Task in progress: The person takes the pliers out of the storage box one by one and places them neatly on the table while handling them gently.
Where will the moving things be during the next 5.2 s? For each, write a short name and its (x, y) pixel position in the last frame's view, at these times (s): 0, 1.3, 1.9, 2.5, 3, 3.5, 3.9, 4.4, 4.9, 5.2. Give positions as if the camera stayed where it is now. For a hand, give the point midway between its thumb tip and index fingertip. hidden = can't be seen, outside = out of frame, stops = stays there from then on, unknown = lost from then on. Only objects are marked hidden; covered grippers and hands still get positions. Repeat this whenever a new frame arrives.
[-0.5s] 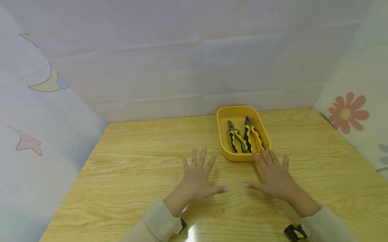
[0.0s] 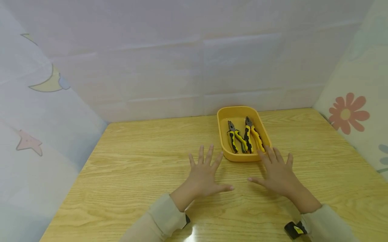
left hand: (232, 169) (251, 164) (257, 158) (254, 145) (252, 139) (251, 133) (249, 130) (247, 131) (248, 140) (247, 147)
right hand: (258, 163) (266, 156) unknown

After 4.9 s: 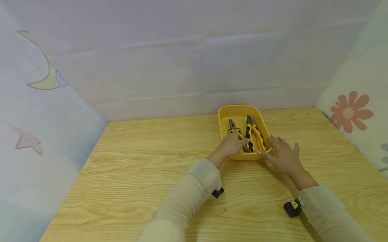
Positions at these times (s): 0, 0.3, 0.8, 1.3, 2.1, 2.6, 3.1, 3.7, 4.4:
left hand: (249, 139) (248, 146) (247, 146) (246, 145) (245, 146) (244, 145) (244, 147) (244, 144) (241, 140)

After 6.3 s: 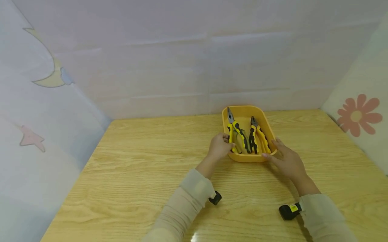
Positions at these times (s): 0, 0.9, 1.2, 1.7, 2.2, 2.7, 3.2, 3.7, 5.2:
yellow and black needle-nose pliers: (233, 127) (228, 129) (225, 130) (220, 133) (216, 135) (214, 139) (214, 141) (214, 144) (215, 147)
left hand: (237, 142) (229, 144) (226, 145) (221, 148) (218, 149) (215, 152) (216, 154) (215, 155) (217, 157)

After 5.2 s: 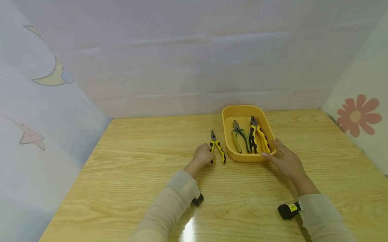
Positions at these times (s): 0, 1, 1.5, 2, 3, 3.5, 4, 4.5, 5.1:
left hand: (217, 156) (215, 156) (215, 157) (216, 153) (226, 138) (230, 137) (239, 136) (242, 136) (248, 136)

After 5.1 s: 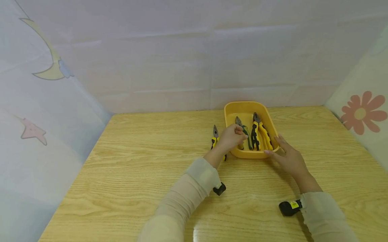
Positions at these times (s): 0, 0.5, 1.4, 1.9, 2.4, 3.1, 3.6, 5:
left hand: (251, 134) (253, 136) (258, 136) (259, 138) (261, 138) (263, 143) (264, 145) (262, 142)

